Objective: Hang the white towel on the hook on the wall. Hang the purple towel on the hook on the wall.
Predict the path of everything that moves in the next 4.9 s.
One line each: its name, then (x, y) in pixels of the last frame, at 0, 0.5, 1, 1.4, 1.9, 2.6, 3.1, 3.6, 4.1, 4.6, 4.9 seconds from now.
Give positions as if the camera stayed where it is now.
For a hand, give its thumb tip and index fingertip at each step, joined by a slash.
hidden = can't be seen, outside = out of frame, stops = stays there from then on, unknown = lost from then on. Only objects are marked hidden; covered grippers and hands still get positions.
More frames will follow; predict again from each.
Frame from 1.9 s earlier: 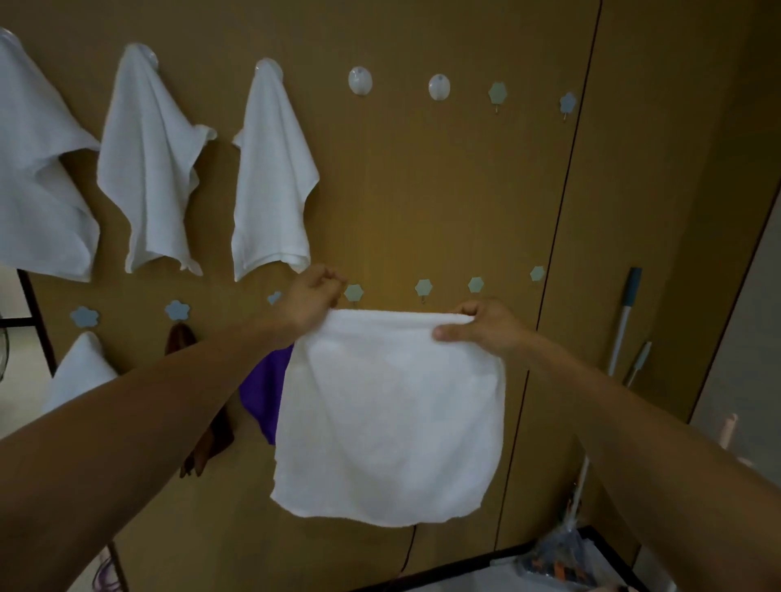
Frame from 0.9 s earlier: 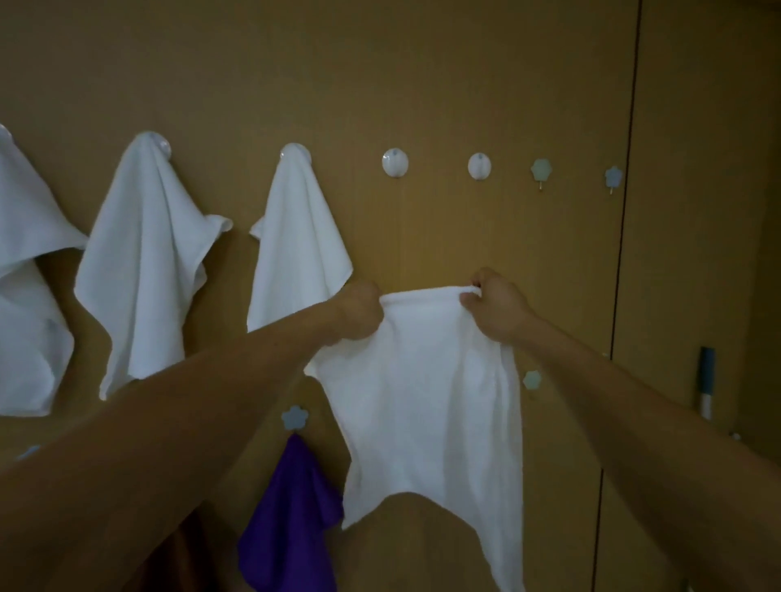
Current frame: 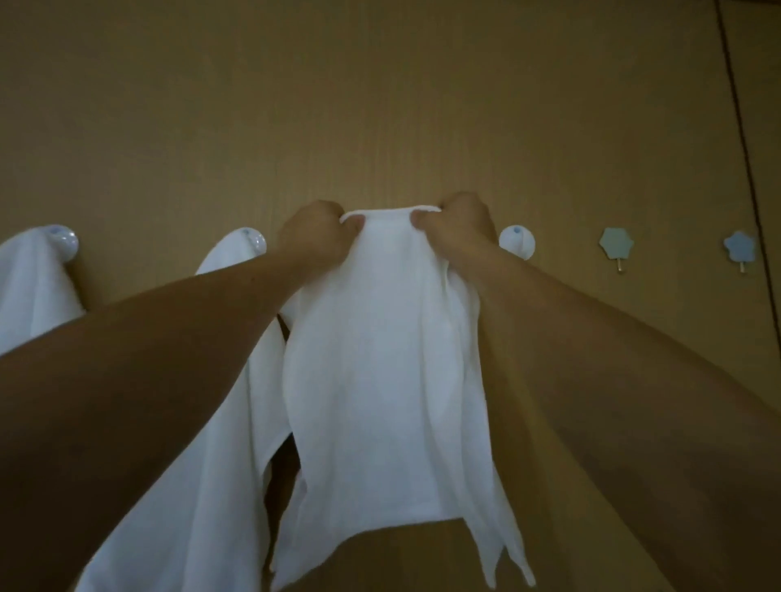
white towel: (388, 372) (401, 406) (394, 411) (386, 421) (387, 424) (385, 412) stops
left hand: (357, 210)/(341, 234) (382, 259)/(360, 277) (384, 279)/(381, 269) (364, 309)/(362, 313) (384, 351)/(374, 341) outside unknown
right hand: (416, 213)/(428, 226) (421, 253)/(432, 260) (408, 271)/(402, 268) (401, 290)/(403, 292) (401, 373)/(411, 346) outside unknown

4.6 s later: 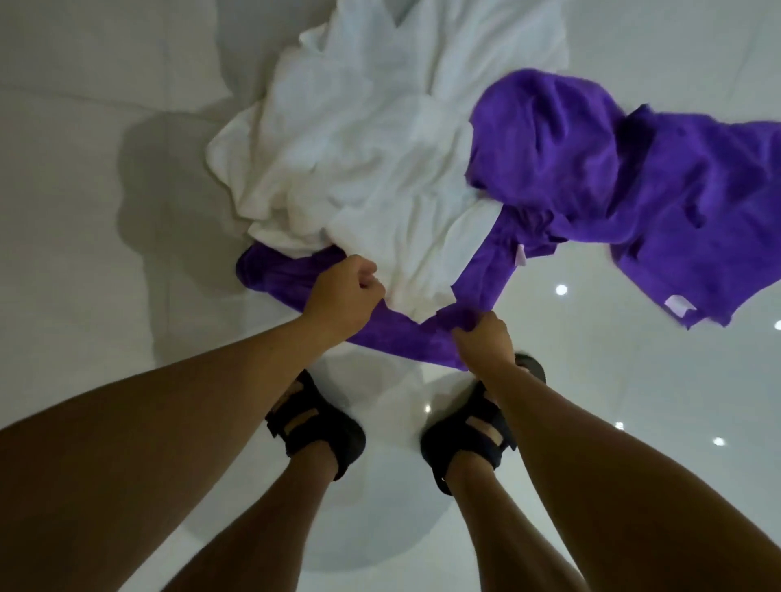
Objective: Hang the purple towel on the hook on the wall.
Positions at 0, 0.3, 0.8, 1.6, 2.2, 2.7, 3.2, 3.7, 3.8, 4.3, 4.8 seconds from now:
left hand: (375, 279)/(372, 266) (360, 282)/(360, 272) (57, 358)/(7, 402) unknown
right hand: (459, 334)/(472, 324) (443, 328)/(453, 335) unknown

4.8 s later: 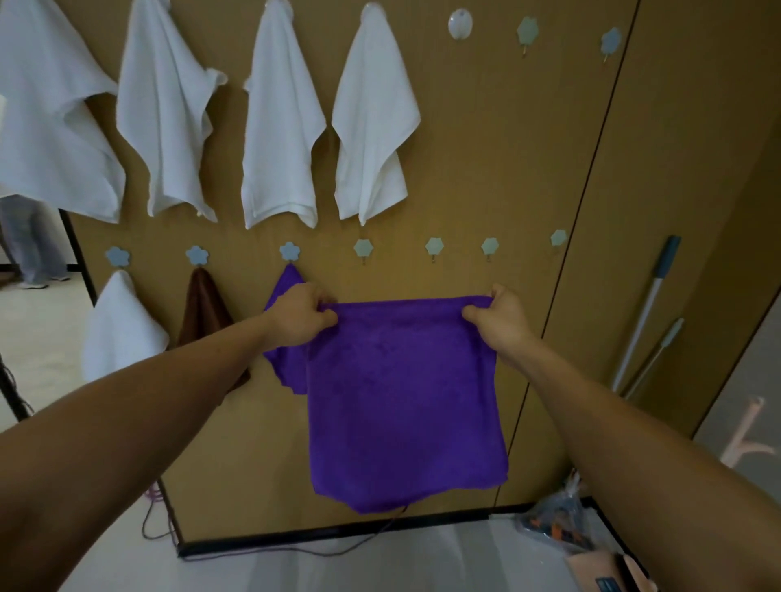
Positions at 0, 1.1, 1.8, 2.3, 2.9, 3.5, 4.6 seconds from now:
purple towel: (405, 400) (360, 316) (362, 308) (360, 317) stops
left hand: (332, 317)/(326, 321) (353, 260)/(348, 271) (353, 271)/(353, 284) (349, 288)/(341, 297) (364, 290)/(362, 271) (353, 306)/(355, 304) (410, 423)/(410, 402)
right hand: (465, 312)/(473, 307) (378, 263)/(387, 272) (374, 265)/(378, 271) (380, 282)/(386, 279) (368, 284)/(366, 273) (383, 324)/(379, 319) (431, 433)/(462, 415)

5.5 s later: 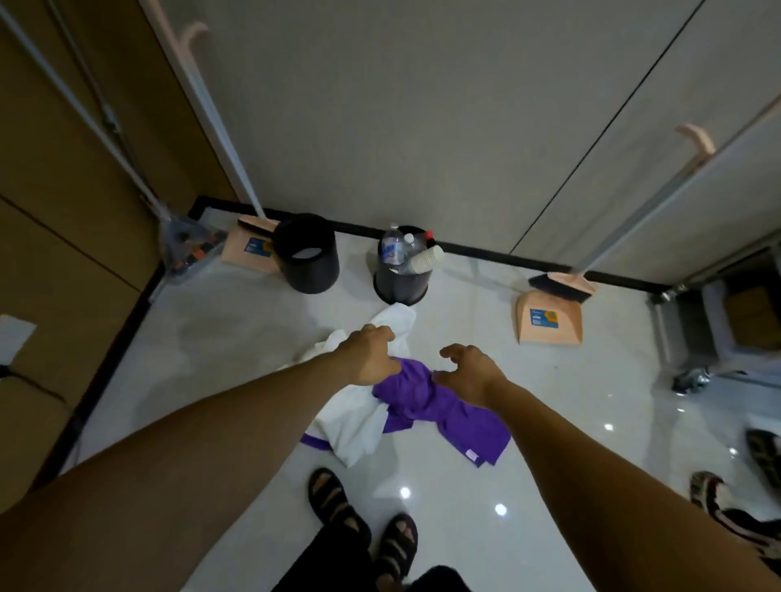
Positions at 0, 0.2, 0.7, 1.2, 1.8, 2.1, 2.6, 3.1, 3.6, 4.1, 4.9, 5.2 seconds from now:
purple towel: (471, 427) (471, 427) (474, 404) (471, 393) (397, 315) (286, 216) outside hidden hidden hidden hidden hidden
left hand: (397, 365)/(389, 334) (412, 376)/(405, 359) (418, 406)/(415, 398) (421, 404)/(420, 395) (370, 303)/(361, 298) (217, 212)/(223, 213) outside unknown
right hand: (433, 376)/(441, 354) (454, 391)/(458, 383) (449, 428)/(456, 426) (456, 404)/(460, 407) (402, 307)/(405, 291) (294, 164)/(296, 157) outside outside unknown

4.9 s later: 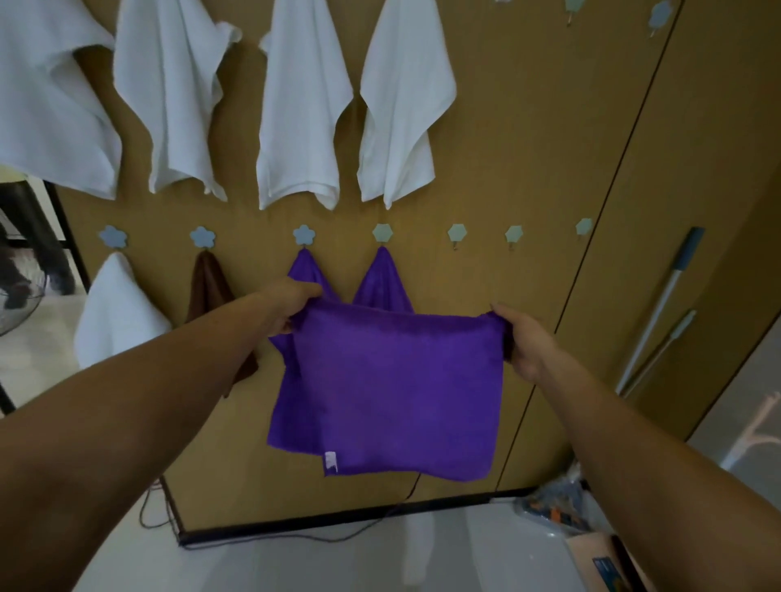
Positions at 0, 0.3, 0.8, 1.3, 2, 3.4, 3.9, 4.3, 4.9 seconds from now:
purple towel: (397, 391) (399, 381) (393, 396) (395, 381) (378, 388) (476, 366) (446, 330) (463, 304) (459, 279)
left hand: (324, 292)/(317, 298) (316, 303)/(320, 306) (320, 311)/(320, 313) (315, 294)/(324, 297) (324, 304)/(322, 303) (398, 295)/(406, 295) (445, 268)/(436, 268) (440, 256)/(444, 257) (443, 231)/(432, 238)
right hand: (486, 304)/(480, 316) (500, 304)/(496, 309) (506, 306)/(510, 301) (509, 308)/(514, 302) (483, 333)/(497, 313) (547, 306)/(538, 308) (480, 284)/(484, 287) (476, 259)/(473, 259) (466, 231)/(470, 234)

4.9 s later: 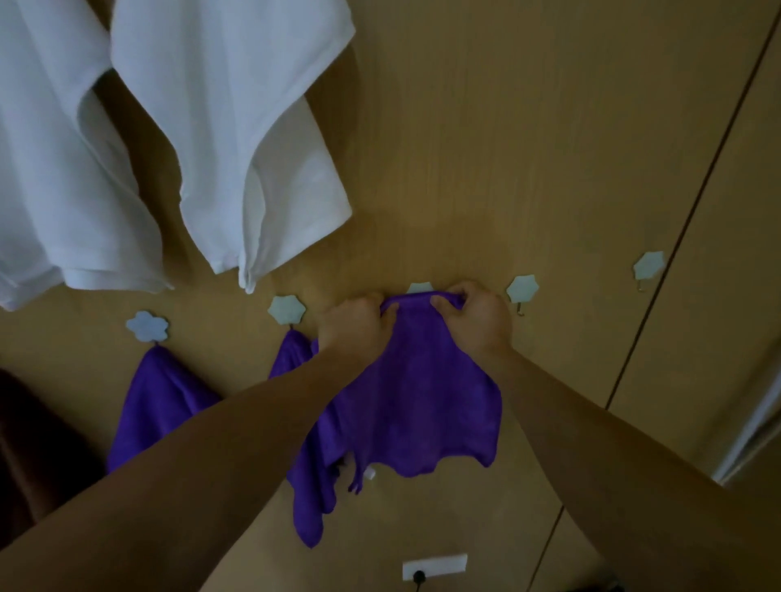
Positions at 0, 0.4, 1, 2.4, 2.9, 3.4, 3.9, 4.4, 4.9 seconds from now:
purple towel: (421, 388) (415, 406) (419, 411) (417, 418) (419, 427) (423, 417) (429, 403) (429, 403) hidden
left hand: (392, 299)/(379, 306) (407, 343)/(411, 354) (406, 356)/(388, 339) (410, 357)/(411, 336) (405, 392)/(410, 383) (421, 394)/(409, 367) (429, 571)/(423, 518) outside unknown
right hand: (435, 293)/(444, 294) (426, 333)/(434, 344) (435, 352)/(434, 331) (430, 365)/(426, 339) (441, 397)/(440, 393) (461, 410)/(472, 382) outside/(517, 579) outside unknown

